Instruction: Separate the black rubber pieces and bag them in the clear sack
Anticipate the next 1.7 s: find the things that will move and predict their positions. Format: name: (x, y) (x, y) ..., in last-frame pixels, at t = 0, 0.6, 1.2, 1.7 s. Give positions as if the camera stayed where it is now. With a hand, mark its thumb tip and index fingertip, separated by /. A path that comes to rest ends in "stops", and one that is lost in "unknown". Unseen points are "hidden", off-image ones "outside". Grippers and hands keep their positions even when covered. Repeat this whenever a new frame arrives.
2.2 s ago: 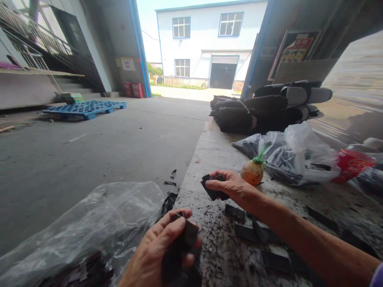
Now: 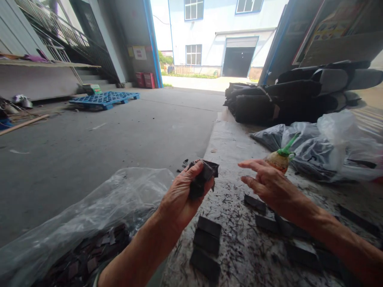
stack of black rubber pieces: (203, 177) (105, 252) (99, 285) (107, 286)
flat black rubber pieces: (208, 234) (211, 234) (210, 238) (209, 244)
left hand: (201, 166)/(201, 165) (102, 240)/(107, 226) (101, 274)/(102, 258) (108, 274)/(109, 260)
right hand: (242, 178)/(236, 171) (210, 232)/(208, 226) (200, 235)/(205, 237) (207, 250)/(206, 246)

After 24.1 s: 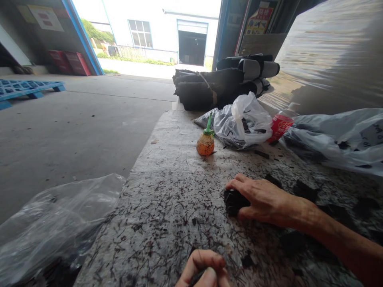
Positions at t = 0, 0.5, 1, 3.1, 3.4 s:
bunch of black rubber pieces: (235, 202) (236, 206) (240, 261) hidden hidden
right hand: (244, 213)/(228, 193) (243, 216)/(241, 206) outside/(228, 277) (337, 224)/(332, 229) (315, 242)/(304, 237)

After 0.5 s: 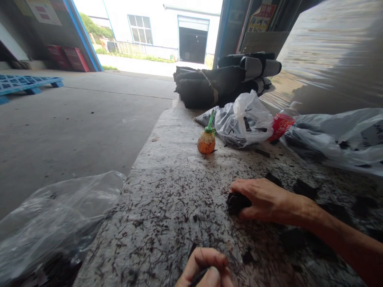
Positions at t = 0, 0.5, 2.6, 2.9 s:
bunch of black rubber pieces: (238, 203) (243, 257) hidden hidden
right hand: (245, 214)/(242, 204) outside/(230, 272) (339, 223)/(333, 228) (316, 240)/(305, 235)

